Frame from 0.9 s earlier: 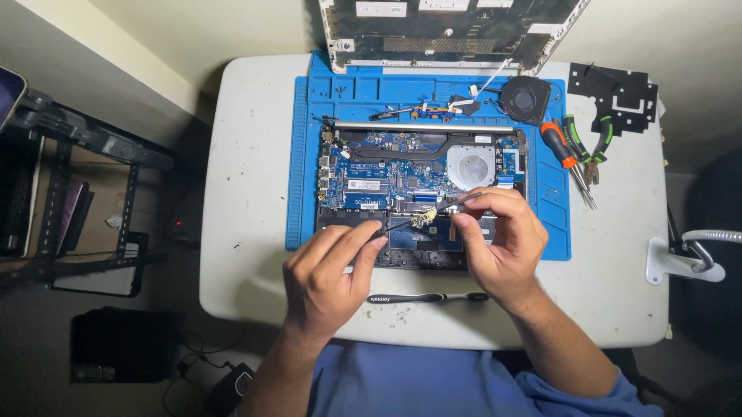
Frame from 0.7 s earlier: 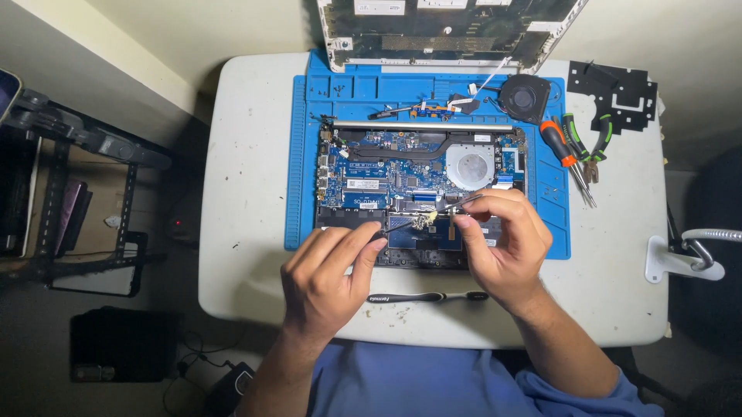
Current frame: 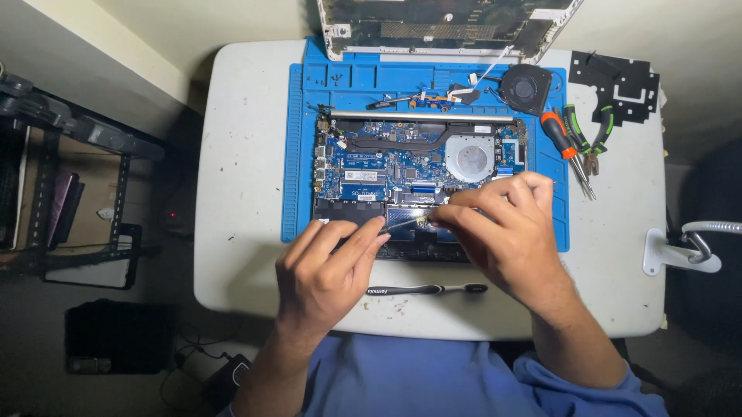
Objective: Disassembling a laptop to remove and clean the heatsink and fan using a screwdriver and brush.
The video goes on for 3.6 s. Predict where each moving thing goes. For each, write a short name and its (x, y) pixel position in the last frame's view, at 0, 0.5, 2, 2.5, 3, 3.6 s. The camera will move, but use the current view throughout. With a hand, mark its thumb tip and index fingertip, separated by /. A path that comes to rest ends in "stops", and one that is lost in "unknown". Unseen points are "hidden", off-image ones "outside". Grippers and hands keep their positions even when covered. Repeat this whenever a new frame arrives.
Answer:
slim metal pry tool: (445, 206) (455, 209) (459, 200) stops
right hand: (442, 210)/(436, 215) (439, 210)/(443, 211) (481, 181)/(468, 190) (486, 185)/(468, 195) (479, 188)/(461, 194) (481, 186)/(462, 193)

